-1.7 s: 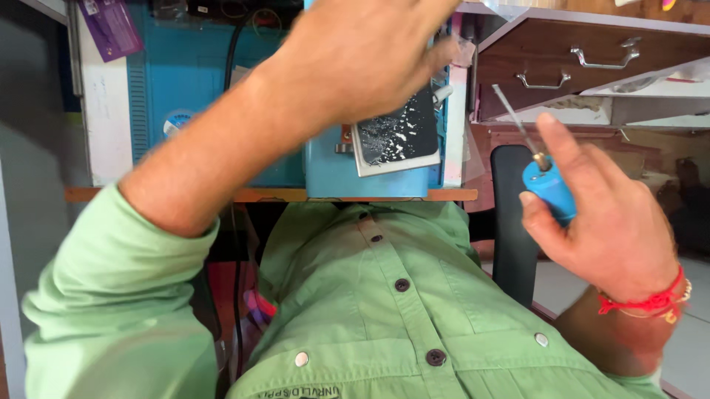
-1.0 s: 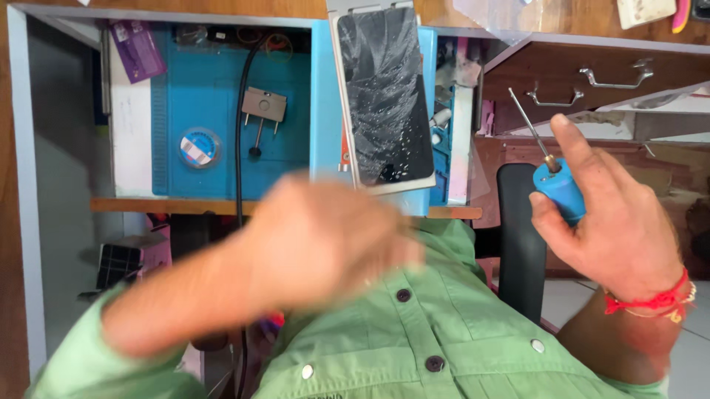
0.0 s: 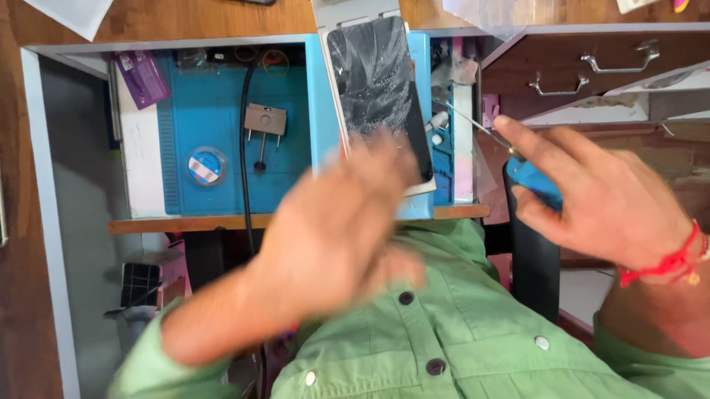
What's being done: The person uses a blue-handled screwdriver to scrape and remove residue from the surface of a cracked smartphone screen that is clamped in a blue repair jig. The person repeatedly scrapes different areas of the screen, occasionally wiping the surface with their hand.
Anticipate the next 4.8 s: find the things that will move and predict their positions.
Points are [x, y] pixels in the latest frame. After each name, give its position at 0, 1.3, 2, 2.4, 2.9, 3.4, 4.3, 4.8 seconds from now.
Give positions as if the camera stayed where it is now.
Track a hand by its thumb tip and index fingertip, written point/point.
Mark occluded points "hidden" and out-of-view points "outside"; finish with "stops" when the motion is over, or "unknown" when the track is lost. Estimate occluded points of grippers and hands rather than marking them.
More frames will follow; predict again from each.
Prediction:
blue-handled screwdriver tool: [528, 174] [489, 241] [492, 158] [500, 147] [499, 139] [501, 144] stops
left hand: [435, 294]/[408, 196] [351, 254]/[349, 245] [313, 218]/[319, 199] [381, 234]/[370, 198] [381, 236]/[366, 198] [381, 236]/[365, 198] [381, 233]/[359, 200] [381, 229]/[356, 193]
right hand: [525, 191]/[508, 117] [516, 260]/[442, 221] [524, 189]/[433, 167] [533, 182]/[437, 162] [524, 177]/[440, 152] [520, 180]/[438, 156] [523, 179]/[444, 155] [523, 182]/[446, 156]

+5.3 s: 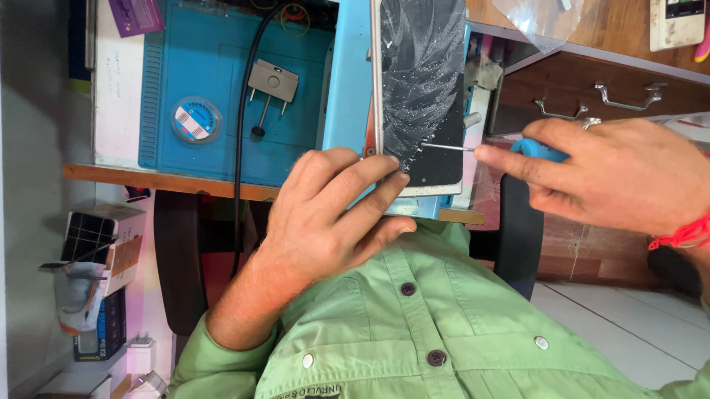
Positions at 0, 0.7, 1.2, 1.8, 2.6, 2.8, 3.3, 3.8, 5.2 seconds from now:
blue-handled screwdriver tool: [534, 150] [542, 141] [545, 142] [542, 151] [542, 141] [543, 137] [542, 141] [545, 137] [534, 155]
left hand: [414, 224]/[398, 177] [414, 223]/[395, 177] [414, 223]/[395, 175] [414, 222]/[395, 174] [406, 203]/[392, 158] [351, 105]/[354, 63] outside outside [199, 118]/[264, 34]
right hand: [538, 185]/[477, 148] [545, 176]/[489, 140] [550, 184]/[496, 141] [547, 186]/[498, 146] [544, 178]/[499, 134] [545, 176]/[501, 131] [542, 177]/[502, 130] [546, 173]/[501, 133] [539, 193]/[484, 153]

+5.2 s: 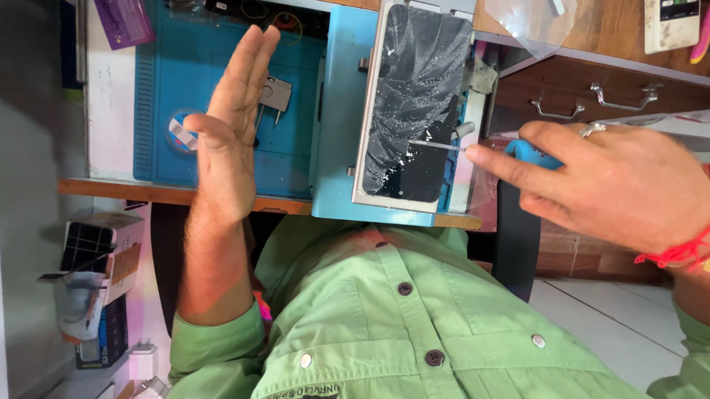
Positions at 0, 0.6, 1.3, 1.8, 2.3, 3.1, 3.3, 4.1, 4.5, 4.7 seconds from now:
blue-handled screwdriver tool: [526, 152] [525, 149] [525, 146] [525, 146] [527, 140] [530, 137] [534, 135] [534, 134] [541, 122] [541, 130]
left hand: [184, 128]/[250, 41] [228, 137]/[255, 59] [262, 122]/[277, 85] [265, 121]/[280, 87] [264, 122]/[279, 88] [262, 123]/[277, 87] [262, 124]/[277, 85] [264, 120]/[277, 85] [264, 82]/[289, 22] [297, 63]/outside
right hand: [532, 190]/[476, 152] [529, 188]/[475, 148] [527, 181]/[473, 143] [529, 185]/[476, 144] [531, 181]/[476, 140] [534, 178]/[482, 135] [536, 171]/[486, 131] [534, 165]/[488, 128] [538, 160]/[494, 118] [543, 161]/[497, 123]

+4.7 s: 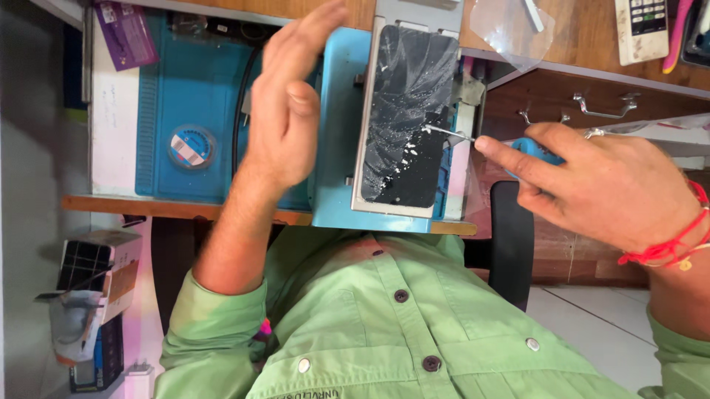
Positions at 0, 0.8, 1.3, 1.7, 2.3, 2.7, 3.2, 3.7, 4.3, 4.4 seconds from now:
blue-handled screwdriver tool: [528, 150] [533, 133] [537, 128] [537, 127] [531, 137] [530, 133] [538, 129] [538, 134] [541, 127] [542, 123]
left hand: [303, 95]/[340, 31] [407, 119]/[421, 86] [409, 110]/[421, 81] [424, 105]/[438, 72] [425, 105]/[436, 70] [424, 103]/[432, 65] [434, 107]/[441, 67] stops
right hand: [531, 178]/[486, 144] [527, 172]/[488, 130] [531, 165]/[495, 122] [533, 164]/[496, 120] [530, 169]/[491, 127] [529, 167]/[491, 124] [538, 164]/[498, 120] [539, 168]/[498, 124] [537, 163]/[499, 118] [539, 159]/[500, 114]

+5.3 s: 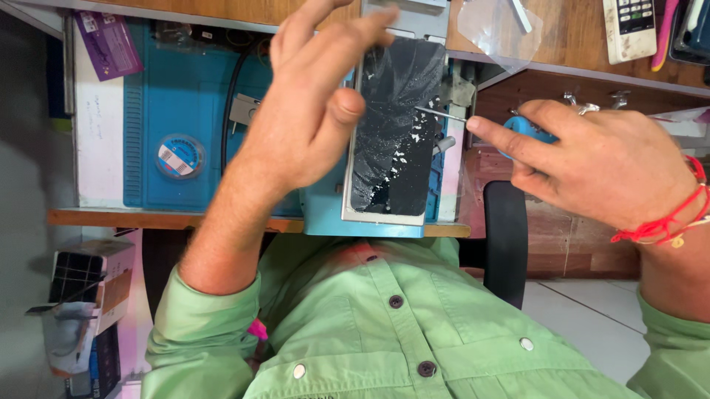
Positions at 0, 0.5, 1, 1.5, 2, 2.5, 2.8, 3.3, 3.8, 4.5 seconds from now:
blue-handled screwdriver tool: [520, 127] [519, 139] [515, 148] [515, 139] [519, 132] [519, 131] [522, 127] [517, 128] [515, 123] [520, 128]
left hand: [359, 100]/[383, 17] [274, 100]/[313, 36] [268, 119]/[273, 29] [261, 124]/[275, 29] [254, 125]/[275, 27] [251, 125]/[272, 27] [252, 126]/[273, 27] [258, 122]/[282, 27] [340, 107]/[359, 40] [397, 105]/[410, 55]
right hand: [518, 166]/[477, 127] [521, 181]/[475, 140] [517, 186]/[470, 147] [516, 174]/[473, 140] [519, 164]/[475, 132] [520, 161]/[476, 130] [520, 162]/[478, 128] [519, 157]/[476, 126] [515, 159]/[475, 120] [518, 161]/[479, 120]

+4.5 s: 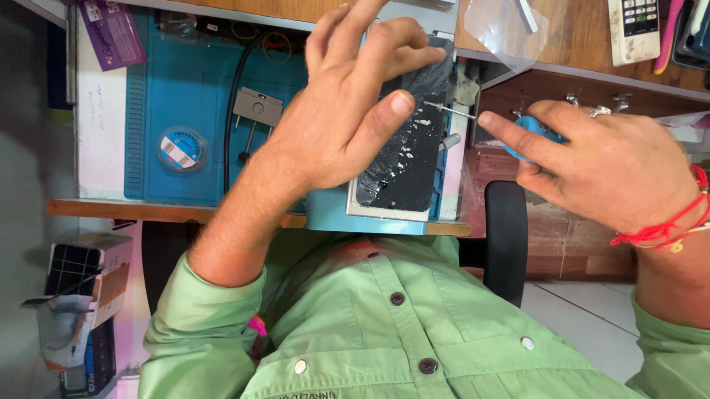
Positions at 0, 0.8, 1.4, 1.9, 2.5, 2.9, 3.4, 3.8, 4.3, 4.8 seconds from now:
blue-handled screwdriver tool: [529, 126] [535, 124] [538, 116] [539, 119] [532, 122] [535, 111] [537, 111] stops
left hand: [409, 98]/[422, 49] [421, 96]/[426, 55] [419, 97]/[427, 56] [422, 96]/[429, 41] [422, 85]/[437, 29] [423, 81]/[437, 31] [419, 79]/[434, 38] [421, 80]/[437, 32] [425, 81]/[439, 32] [427, 79]/[434, 34]
right hand: [526, 160]/[489, 117] [532, 156]/[495, 112] [528, 156]/[496, 107] [530, 158]/[497, 109] [528, 156]/[485, 112] [531, 155]/[491, 106] [528, 153]/[494, 105] stops

